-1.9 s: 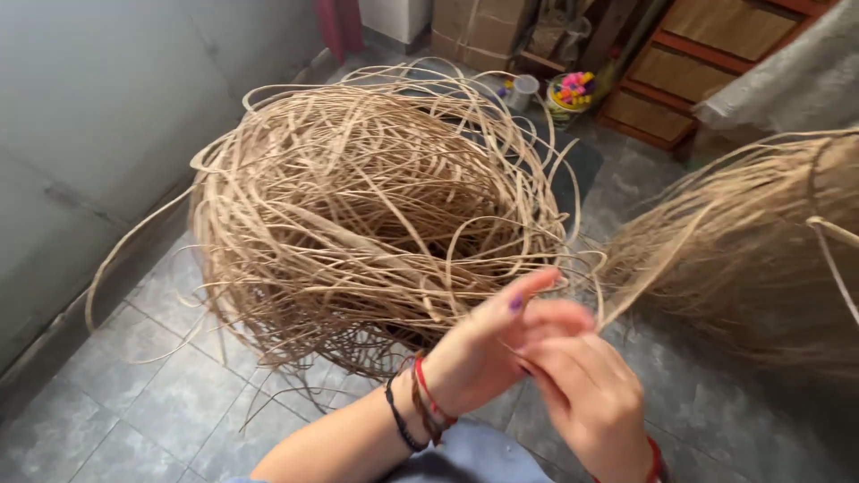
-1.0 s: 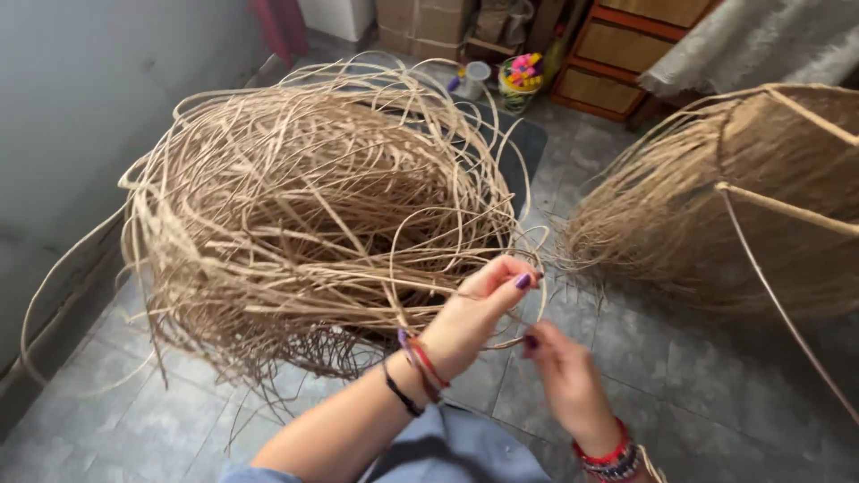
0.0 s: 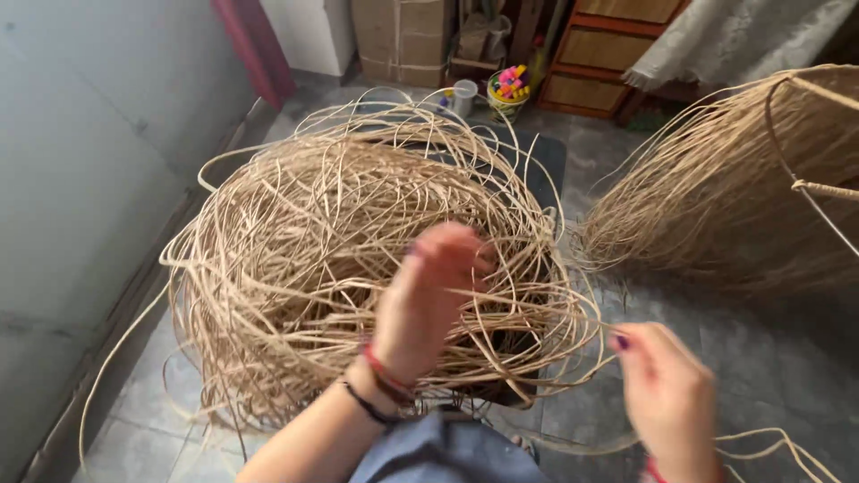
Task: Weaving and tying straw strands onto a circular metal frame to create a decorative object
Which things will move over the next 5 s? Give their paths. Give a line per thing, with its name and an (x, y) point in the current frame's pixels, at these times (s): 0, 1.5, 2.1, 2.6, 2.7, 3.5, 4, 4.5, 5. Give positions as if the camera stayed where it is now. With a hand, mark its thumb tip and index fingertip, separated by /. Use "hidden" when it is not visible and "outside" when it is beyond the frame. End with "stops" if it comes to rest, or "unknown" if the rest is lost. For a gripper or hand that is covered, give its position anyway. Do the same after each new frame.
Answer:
tan straw strand: (601, 326) (515, 303) (538, 298) (568, 328) (607, 343) (573, 336) (557, 328) (549, 331) (543, 328)
left hand: (438, 251)/(484, 239) (497, 298)/(491, 290) (484, 286)/(514, 284) (453, 277)/(483, 274) (438, 255)/(471, 256) (460, 266)/(490, 267) (487, 290)/(521, 277) (490, 304)/(525, 295) (507, 313)/(534, 305)
right hand: (617, 350)/(597, 336) (543, 308)/(531, 307) (555, 341)/(586, 293) (581, 350)/(573, 335) (623, 366)/(616, 352) (586, 359)/(577, 346) (549, 344)/(573, 308) (562, 369)/(570, 337) (551, 358)/(555, 330)

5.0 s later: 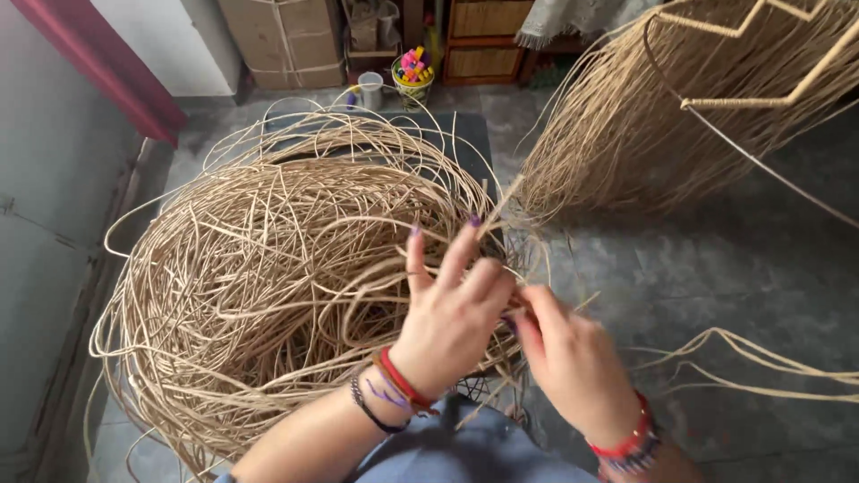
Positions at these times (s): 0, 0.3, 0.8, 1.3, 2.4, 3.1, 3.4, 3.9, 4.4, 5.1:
tan straw strand: (515, 302) (550, 324) (608, 322) outside outside outside outside outside outside outside
left hand: (479, 299)/(501, 283) (428, 296)/(468, 267) (472, 294)/(498, 281) outside/(665, 458) outside outside outside outside outside outside
right hand: (530, 327)/(525, 300) (584, 335)/(566, 329) (627, 358)/(612, 384) (761, 458)/(737, 478) outside outside outside outside outside outside

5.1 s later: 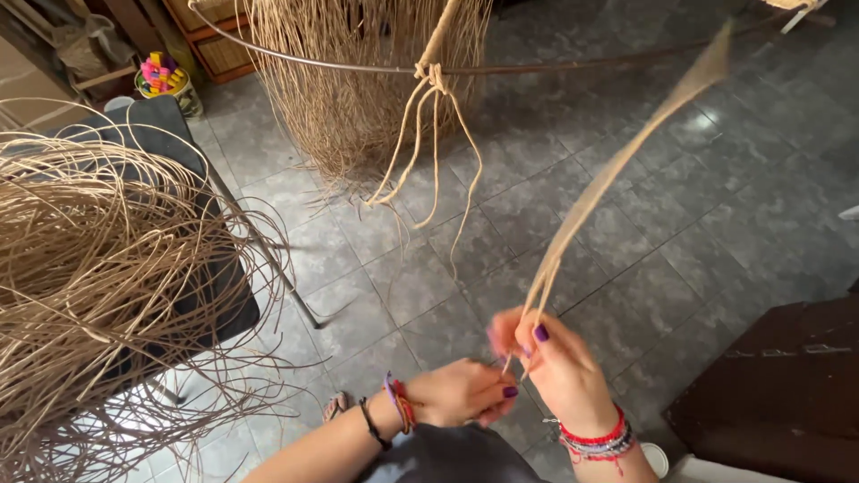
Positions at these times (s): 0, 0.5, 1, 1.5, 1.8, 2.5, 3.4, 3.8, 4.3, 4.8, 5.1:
tan straw strand: (548, 275) (475, 329) (450, 338) (483, 309) (475, 317) (408, 359) (503, 301) (516, 317) (504, 314) (466, 230) (452, 210)
left hand: (505, 393)/(501, 409) (400, 263)/(411, 256) (370, 255)/(405, 260) (492, 326)/(526, 318) (472, 314)/(508, 310) (519, 370)/(536, 337) (410, 317)/(408, 301) (469, 331)/(483, 322) (507, 323)/(502, 276) (399, 216)/(399, 225) (384, 179)/(382, 191)
right hand: (541, 329)/(531, 362) (527, 367)/(533, 394) (527, 376)/(517, 392) (504, 352)/(494, 380) (513, 357)/(507, 370) (544, 370)/(547, 374) (605, 318)/(597, 312) (544, 321)/(538, 317) (503, 308)/(506, 311) (529, 255)/(527, 271) (520, 236)/(511, 252)

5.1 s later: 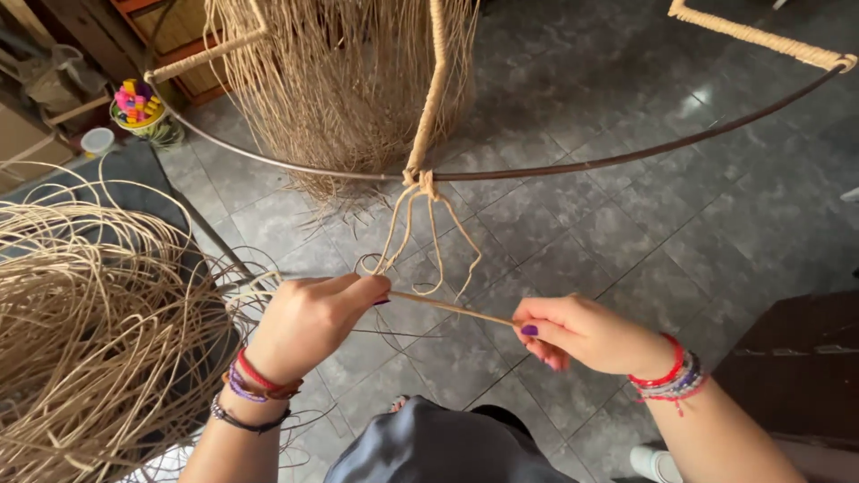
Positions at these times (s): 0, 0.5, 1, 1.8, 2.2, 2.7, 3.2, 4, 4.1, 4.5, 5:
tan straw strand: (454, 309) (483, 289) (534, 127) (556, 218) (564, 211) (533, 194) (524, 179) (549, 224) (551, 219) (554, 229) (547, 214)
left hand: (375, 291)/(375, 300) (405, 288)/(403, 285) (538, 339)/(554, 305) (586, 311)/(569, 311) (546, 194)/(539, 161) (518, 272)/(497, 260) (513, 205)/(541, 160) (411, 242)/(415, 202) (494, 224)/(522, 197) (413, 274)/(407, 253) (552, 280)/(594, 262)
right hand: (529, 324)/(521, 342) (577, 293)/(561, 290) (607, 122)/(588, 124) (581, 260)/(539, 243) (570, 239)/(566, 234) (542, 243)/(533, 248) (543, 242)/(532, 251) (545, 260)/(542, 269) (552, 258)/(543, 269) (557, 261)/(549, 275) (579, 273)/(546, 273)

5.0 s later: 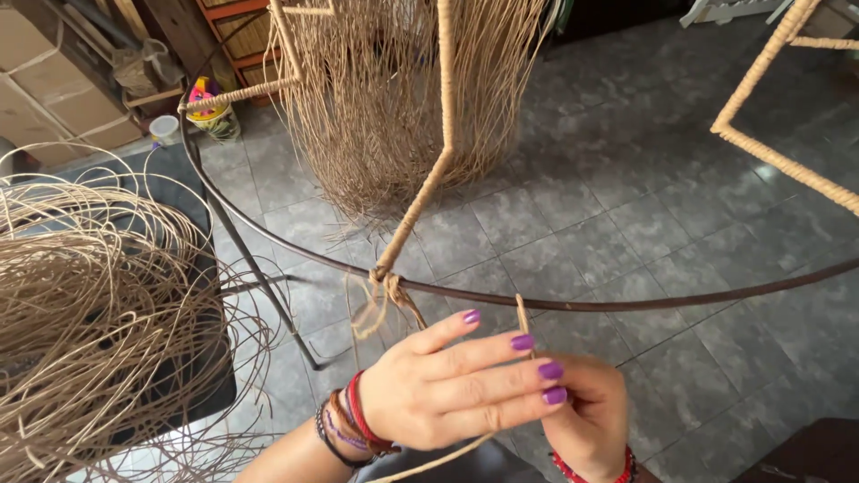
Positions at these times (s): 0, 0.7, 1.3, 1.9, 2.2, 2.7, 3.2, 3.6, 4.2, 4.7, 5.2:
tan straw strand: (523, 322) (411, 286) (395, 179) (407, 202) (496, 322) (457, 309) (428, 290) (403, 303) (265, 340) stops
left hand: (505, 407)/(555, 397) (464, 330)/(455, 394) (443, 215)/(429, 301) (441, 219)/(442, 290) (439, 392)/(452, 410) (414, 382)/(431, 396) (427, 338)/(461, 329) (373, 355)/(408, 338) outside/(51, 465) outside outside
right hand: (546, 395)/(518, 377) (523, 400)/(533, 402) (541, 381)/(518, 375) (526, 377)/(513, 372) (513, 391)/(503, 394) (521, 315)/(516, 301) (531, 303)/(527, 293) (499, 322)/(515, 284) (136, 471)/(118, 447) (42, 422)/(25, 420) outside

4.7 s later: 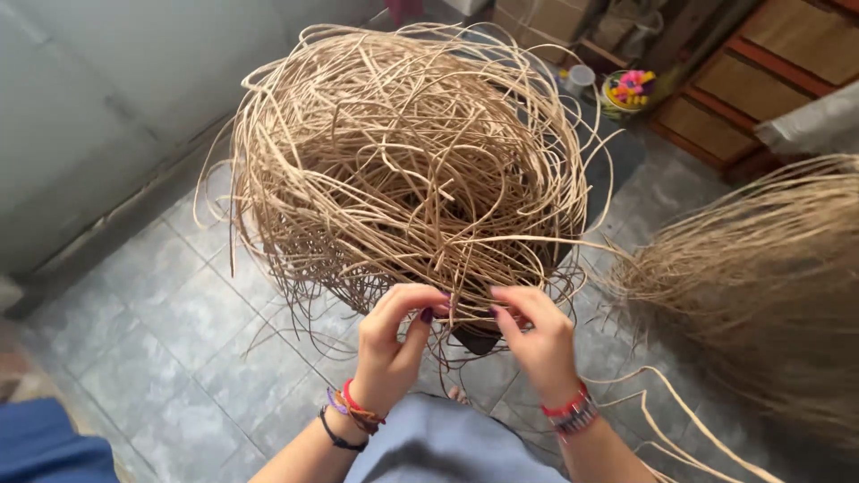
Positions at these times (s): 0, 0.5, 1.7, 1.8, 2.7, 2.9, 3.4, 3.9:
tan straw strand: (517, 240) (550, 226) (652, 295) (658, 300) (616, 370) (666, 399) (665, 373) (646, 406)
left hand: (423, 320)/(448, 305) (516, 304)/(516, 239) (606, 185)/(644, 210) (641, 224)/(676, 272) (686, 408)/(737, 438) (707, 295)/(748, 339) (715, 399)/(717, 463) (697, 461)/outside
right hand: (496, 309)/(491, 295) (560, 230)/(552, 240) (652, 383)/(652, 376) (620, 357)/(647, 342) (606, 450)/(625, 449) outside outside/(597, 482) outside

